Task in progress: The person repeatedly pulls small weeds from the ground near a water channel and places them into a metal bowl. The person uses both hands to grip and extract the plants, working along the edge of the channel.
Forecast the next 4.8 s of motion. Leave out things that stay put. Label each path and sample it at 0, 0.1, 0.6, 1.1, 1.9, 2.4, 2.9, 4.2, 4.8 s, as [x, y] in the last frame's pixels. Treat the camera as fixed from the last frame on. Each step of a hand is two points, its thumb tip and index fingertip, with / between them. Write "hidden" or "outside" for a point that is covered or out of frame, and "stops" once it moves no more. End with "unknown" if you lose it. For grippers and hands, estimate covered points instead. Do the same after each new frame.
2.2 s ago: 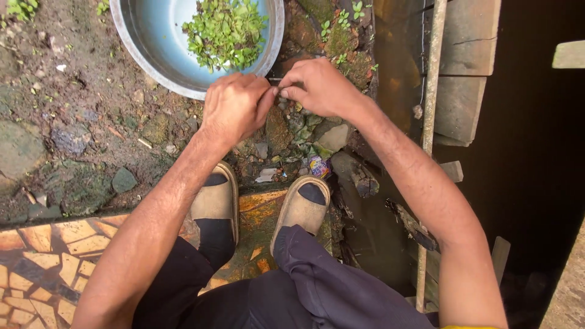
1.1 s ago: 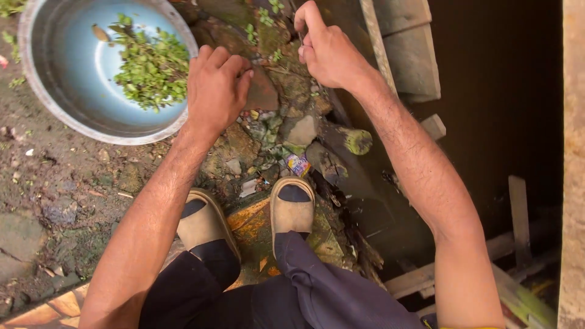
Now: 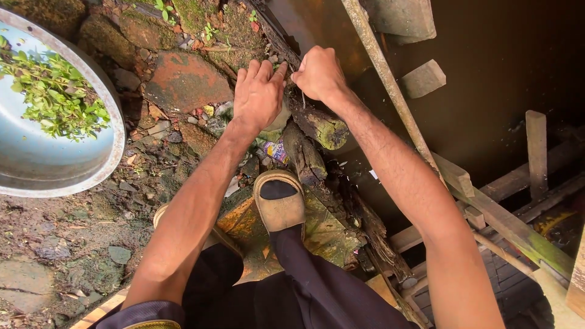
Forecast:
left hand: [283, 83]/[281, 62] [283, 83]/[281, 61] [282, 83]/[282, 59] [281, 84]/[282, 59] [281, 87]/[280, 62] [285, 89]/[281, 60] [283, 90]/[283, 61] [283, 92]/[282, 59] [279, 95]/[280, 61]

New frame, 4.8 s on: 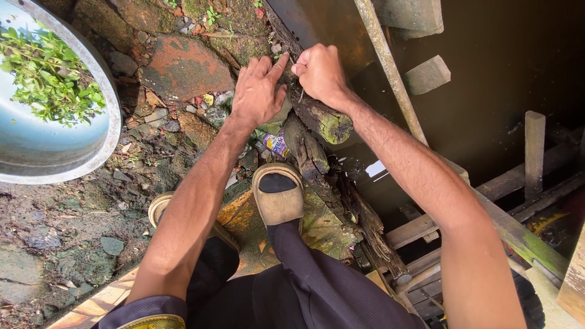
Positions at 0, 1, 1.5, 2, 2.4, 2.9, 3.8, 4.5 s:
thin metal blade: [301, 95] [189, 90] [105, 86] [181, 36] [287, 55] [288, 56] hidden [287, 57]
left hand: [282, 87]/[283, 52] [94, 120]/[35, 105] [110, 132]/[102, 129] [155, 103]/[141, 96] [264, 86]/[263, 61] [284, 89]/[275, 56] [290, 89]/[275, 56] [294, 93]/[277, 56]
right hand: [293, 66]/[295, 78] [84, 97]/[97, 94] [120, 89]/[129, 81] [194, 35]/[193, 31] [296, 58]/[295, 55] [295, 59]/[304, 66] stops

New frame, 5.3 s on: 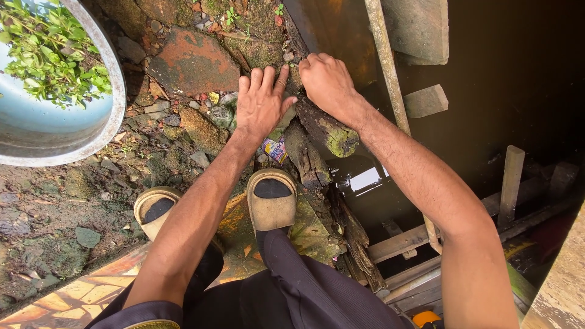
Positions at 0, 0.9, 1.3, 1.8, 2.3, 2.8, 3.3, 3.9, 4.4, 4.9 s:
thin metal blade: [294, 64] hidden hidden [301, 71] [204, 50] [133, 47] [239, 75] [256, 30] outside outside
left hand: [297, 99]/[283, 65] [289, 67]/[292, 55] [287, 63]/[287, 60] [284, 64]/[277, 68] [97, 78]/[100, 75] [21, 115]/[5, 108] [203, 103]/[191, 103] [259, 50]/[255, 39] [254, 61]/[249, 54] [252, 65]/[246, 58]
right hand: [311, 72]/[310, 71] [310, 74]/[317, 78] [309, 73]/[318, 79] [308, 74]/[311, 74] [220, 56]/[223, 52] [146, 53]/[151, 52] [251, 80]/[244, 70] [280, 23]/[278, 2] [274, 12]/[278, 7] [284, 12]/[285, 11]

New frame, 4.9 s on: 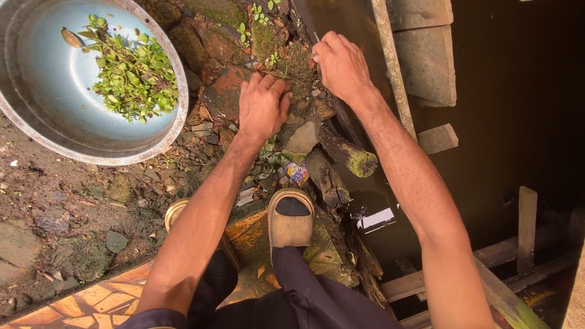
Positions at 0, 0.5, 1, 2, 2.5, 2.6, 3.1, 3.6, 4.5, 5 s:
thin metal blade: [316, 37] [328, 75] [226, 105] [323, 103] [362, 103] [360, 107] [314, 110] [308, 107] [286, 108] [216, 81]
tiny green seedling: [317, 58] [319, 58] [204, 73] hidden hidden hidden hidden hidden hidden hidden
left hand: [289, 94]/[284, 89] [289, 93]/[286, 88] [158, 105]/[159, 116] [201, 97]/[191, 96] [291, 106]/[289, 99] [294, 101]/[293, 94] [306, 88]/[304, 83] [317, 80]/[310, 83] [298, 80]/[291, 80] [147, 44]/[140, 46]
right hand: [318, 55]/[319, 55] [319, 64]/[318, 65] [197, 84]/[200, 81] [298, 73]/[284, 77] [372, 108]/[366, 102] [370, 113]/[365, 109] [308, 107]/[309, 108] [304, 118]/[305, 115] [288, 118]/[287, 114] [218, 94]/[218, 86]

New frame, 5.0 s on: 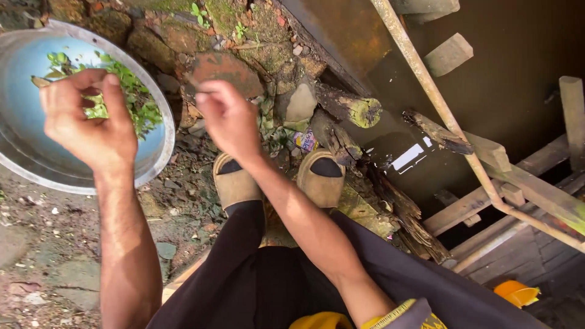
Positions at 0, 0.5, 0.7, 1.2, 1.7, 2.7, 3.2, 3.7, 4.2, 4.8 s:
thin metal blade: [193, 83] [171, 71] [250, 60] [281, 64] [272, 58] [265, 59] [242, 63] [186, 72] [160, 80] [166, 83]
left hand: [109, 74]/[105, 78] [143, 87]/[140, 97] [231, 54]/[224, 56] [269, 37]/[255, 42] [263, 47]/[255, 48] [256, 57]/[255, 65] [242, 72]/[237, 76] [185, 89]/[183, 93] [107, 108]/[98, 107] [123, 95]/[122, 111]
right hand: [200, 96]/[197, 87] [184, 83]/[180, 78] [254, 73]/[250, 64] [278, 71]/[282, 64] [271, 66]/[272, 62] [272, 71]/[268, 63] [250, 69]/[248, 67] [196, 77]/[196, 76] [176, 89]/[170, 83] [180, 91]/[176, 81]

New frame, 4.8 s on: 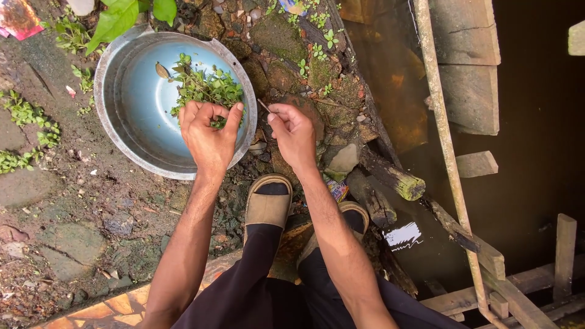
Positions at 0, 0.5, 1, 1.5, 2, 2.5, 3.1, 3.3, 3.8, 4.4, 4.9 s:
thin metal blade: [263, 106] [331, 105] [335, 106] [333, 103] [331, 102] [315, 93] [250, 105] [250, 104] [320, 93] [323, 100] [317, 98]
small leafy weed sprig: [327, 90] [327, 90] [326, 92] [325, 94] [326, 93] [309, 90] [211, 123] hidden hidden hidden hidden
left hand: [235, 105]/[228, 116] [320, 101]/[319, 94] [324, 87]/[316, 90] [325, 92]/[317, 92] [323, 94]/[320, 96] [305, 93]/[304, 93] [215, 115]/[217, 111] [213, 114]/[220, 106] [296, 89]/[292, 89] [298, 85]/[298, 77] [290, 80]/[293, 74]
right hand: [272, 117]/[271, 108] [334, 114]/[333, 110] [336, 115]/[335, 110] [335, 113]/[335, 109] [334, 112]/[333, 107] [319, 105]/[318, 99] [257, 114]/[256, 108] [260, 115]/[258, 109] [324, 103]/[323, 99] stops

